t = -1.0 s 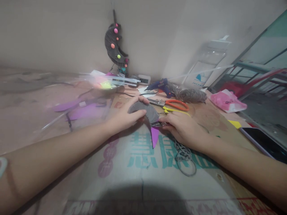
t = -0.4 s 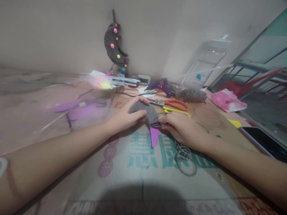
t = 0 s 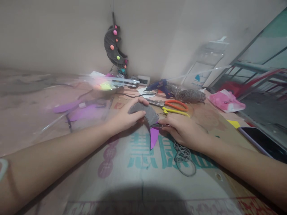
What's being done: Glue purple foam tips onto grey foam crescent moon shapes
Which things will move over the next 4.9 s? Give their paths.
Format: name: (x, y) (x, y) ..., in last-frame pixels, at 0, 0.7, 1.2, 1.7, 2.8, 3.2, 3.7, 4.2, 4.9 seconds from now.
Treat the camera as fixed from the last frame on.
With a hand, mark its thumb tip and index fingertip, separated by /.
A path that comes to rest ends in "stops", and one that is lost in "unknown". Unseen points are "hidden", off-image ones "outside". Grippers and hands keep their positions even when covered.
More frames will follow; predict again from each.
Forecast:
yarn-wrapped purple foam crescent: (150, 115) (150, 116) (150, 116) (150, 116) (148, 108) (147, 106) (150, 108) (149, 112) (146, 102)
small thread snips: (160, 126) (159, 127) (160, 127) (162, 120) (92, 104) stops
right hand: (164, 127)/(159, 125) (163, 128)/(158, 126) (162, 128)/(158, 126) (167, 125)/(162, 118) (110, 83)/(117, 91) (159, 129)/(175, 146) (165, 128)/(179, 147) (156, 105)/(154, 107) (157, 109)/(155, 107)

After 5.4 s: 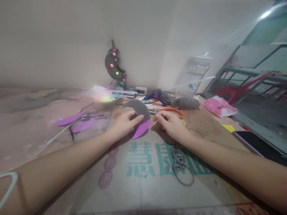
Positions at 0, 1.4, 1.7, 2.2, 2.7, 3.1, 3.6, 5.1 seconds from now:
left hand: (145, 116)/(140, 122) (144, 116)/(139, 122) (145, 116)/(140, 123) (142, 114)/(138, 121) (146, 118)/(142, 127) (141, 109)/(139, 113) (142, 111)/(139, 114) (143, 113)/(140, 115)
right hand: (155, 115)/(155, 122) (153, 116)/(153, 121) (153, 117)/(154, 123) (146, 128)/(151, 121) (159, 122)/(158, 122) (154, 124)/(156, 119) (169, 102)/(168, 98) (148, 98)/(148, 100)

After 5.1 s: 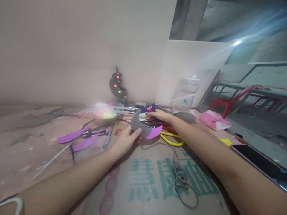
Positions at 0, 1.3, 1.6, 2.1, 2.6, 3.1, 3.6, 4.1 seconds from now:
yarn-wrapped purple foam crescent: (143, 130) (134, 123) stops
blue hot glue gun: (150, 109) (159, 134) (160, 136) (159, 136) (158, 137) (159, 137) (159, 137) hidden
left hand: (143, 130)/(141, 132) (135, 123)/(136, 124) (135, 123)/(136, 124) (135, 123)/(136, 126) stops
right hand: (147, 114)/(147, 115) (159, 137)/(161, 137) (159, 140)/(162, 139) stops

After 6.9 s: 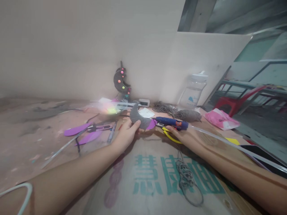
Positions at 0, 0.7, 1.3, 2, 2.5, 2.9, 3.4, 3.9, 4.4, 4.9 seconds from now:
yarn-wrapped purple foam crescent: (142, 121) (143, 124) (144, 124) (144, 124) (144, 124) (143, 119) (142, 119) (144, 122) (144, 122) (152, 119)
blue hot glue gun: (172, 123) (164, 104) (157, 107) (158, 106) (158, 107) (156, 108) stops
loose grey yarn strand: (186, 176) (186, 176) (186, 176) (186, 176) (186, 176) (186, 176) (187, 178) (186, 169) (185, 166) (185, 166)
left hand: (142, 121)/(141, 125) (142, 122)/(140, 128) (143, 122)/(141, 127) (144, 123)/(141, 128) (144, 122)/(141, 127) (145, 121)/(143, 125) (144, 122)/(141, 125) (146, 124)/(145, 124) (146, 123)/(144, 123) (141, 133)/(143, 126)
right hand: (166, 124)/(167, 125) (161, 107)/(161, 110) (157, 111)/(159, 110) (159, 115)/(161, 113) (159, 117)/(161, 112) (161, 123)/(157, 120) (146, 140)/(147, 146) (161, 117)/(162, 123) (163, 116)/(161, 115) (165, 113)/(166, 117)

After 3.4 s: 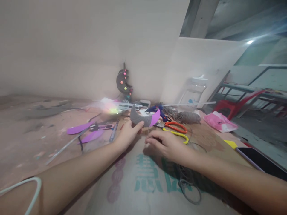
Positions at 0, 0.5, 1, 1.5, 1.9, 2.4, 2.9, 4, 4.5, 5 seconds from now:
yarn-wrapped purple foam crescent: (143, 120) (145, 123) (146, 123) (153, 120) (154, 118) (148, 123) (143, 122) (148, 124) (149, 123) (146, 125)
loose grey yarn strand: (186, 178) (185, 169) (184, 166) (185, 166) (185, 166) (185, 166) (184, 173) (184, 168) stops
left hand: (145, 123)/(142, 126) (147, 125)/(146, 125) (147, 124)/(145, 124) (142, 134)/(144, 127) (140, 133)/(143, 124) (150, 128)/(149, 129) (147, 124)/(146, 127) (150, 127)/(149, 122) (152, 129)/(150, 133) (151, 129)/(151, 130)
right hand: (147, 140)/(148, 146) (162, 118)/(162, 124) (163, 117)/(162, 116) (166, 115)/(167, 119) (169, 113)/(169, 117) (164, 118)/(165, 122) (153, 137)/(150, 137) (161, 121)/(162, 124) stops

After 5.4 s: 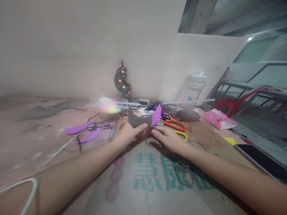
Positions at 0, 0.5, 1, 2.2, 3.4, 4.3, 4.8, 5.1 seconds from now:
yarn-wrapped purple foam crescent: (143, 121) (143, 122) (147, 121) (149, 125) (147, 126) (153, 117) (146, 119) (146, 121)
loose grey yarn strand: (183, 167) (183, 174) (182, 166) (185, 160) (185, 160) (183, 164) stops
left hand: (148, 124)/(147, 119) (149, 127)/(147, 125) (151, 130)/(153, 128) (152, 134)/(150, 127) (141, 121)/(146, 129) (140, 121)/(144, 118) (148, 122)/(147, 127) (148, 123)/(149, 124)
right hand: (150, 131)/(147, 135) (150, 143)/(149, 146) (156, 130)/(154, 133) (172, 126)/(170, 126) (162, 128)/(156, 128) (159, 125)/(160, 128) (154, 132)/(155, 136) (158, 129)/(155, 122)

